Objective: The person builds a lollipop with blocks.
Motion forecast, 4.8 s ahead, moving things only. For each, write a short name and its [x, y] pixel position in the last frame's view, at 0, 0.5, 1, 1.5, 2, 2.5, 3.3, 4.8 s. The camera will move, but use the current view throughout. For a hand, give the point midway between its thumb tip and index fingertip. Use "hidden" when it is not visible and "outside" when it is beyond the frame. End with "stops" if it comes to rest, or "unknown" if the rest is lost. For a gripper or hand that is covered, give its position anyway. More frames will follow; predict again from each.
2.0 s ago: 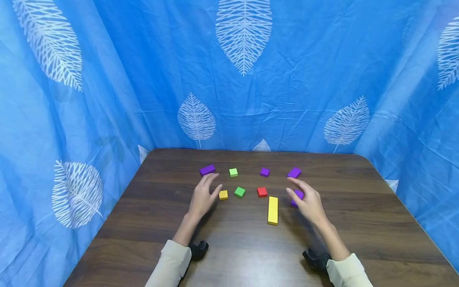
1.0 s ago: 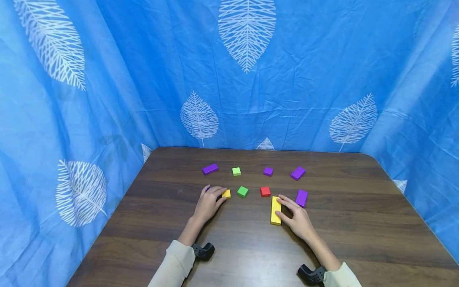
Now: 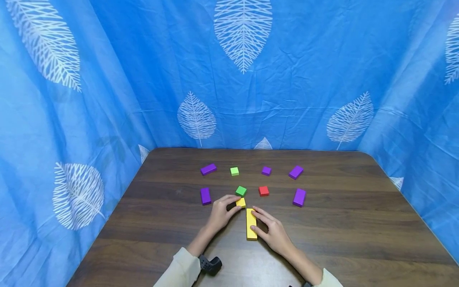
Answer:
small yellow square block: [241, 203] [242, 205] [248, 204] stops

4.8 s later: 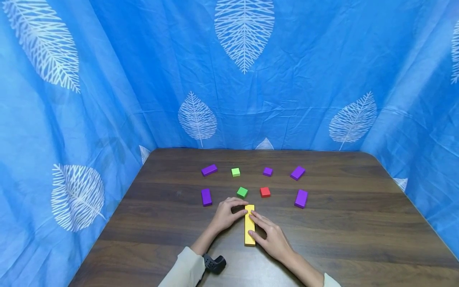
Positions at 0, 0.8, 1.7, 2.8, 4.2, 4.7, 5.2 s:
purple rectangular block: [207, 197] [207, 197] [207, 197] [209, 197] [231, 201] [241, 200] [249, 199]
left hand: [249, 208] [249, 209] [236, 196] [212, 197] [229, 204] [240, 201] [246, 202]

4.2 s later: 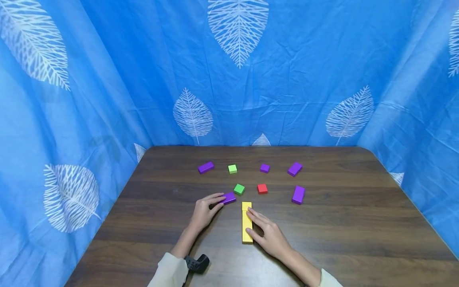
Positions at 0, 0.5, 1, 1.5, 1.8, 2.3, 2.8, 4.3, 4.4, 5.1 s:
purple rectangular block: [228, 199] [238, 197] [245, 197] stops
green square block: [239, 189] [240, 188] [243, 186] [244, 186] [244, 186] [244, 186] [244, 186] [250, 190] stops
left hand: [225, 201] [236, 198] [243, 199] [243, 200] [244, 200] [243, 200] [241, 192] [250, 188] stops

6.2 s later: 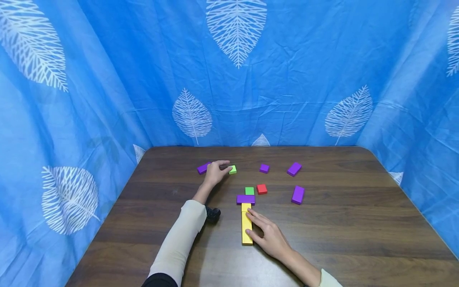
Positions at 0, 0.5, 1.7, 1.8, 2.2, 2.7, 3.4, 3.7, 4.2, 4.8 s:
light green square block: [232, 169] [232, 169] [241, 189] stops
left hand: [232, 165] [233, 170] [241, 188] [241, 188] [241, 189] [239, 187] [208, 162] [204, 162] [204, 168] [208, 170]

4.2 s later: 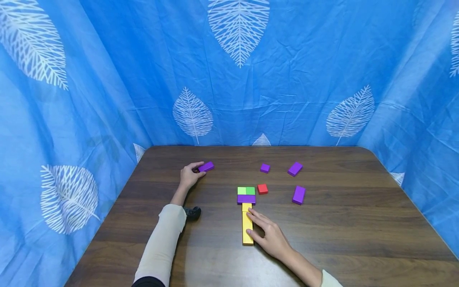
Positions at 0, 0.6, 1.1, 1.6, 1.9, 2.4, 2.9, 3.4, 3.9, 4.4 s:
purple rectangular block: [206, 167] [209, 170] [221, 178] [223, 185] [222, 186] [225, 188] [225, 188] [225, 190] [227, 189] [231, 189]
left hand: [205, 167] [208, 170] [220, 179] [223, 187] [222, 189] [227, 191] [228, 189] [228, 189] [231, 188] [235, 190]

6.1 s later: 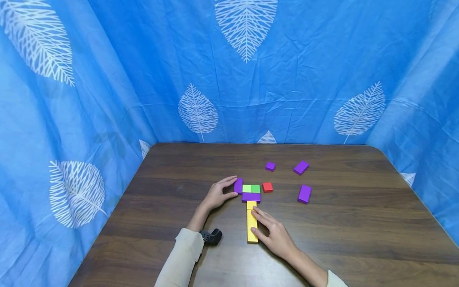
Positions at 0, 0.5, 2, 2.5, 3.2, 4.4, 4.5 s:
red square block: [268, 187] [268, 187] [268, 187] [268, 187] [268, 187] [265, 175] [263, 173]

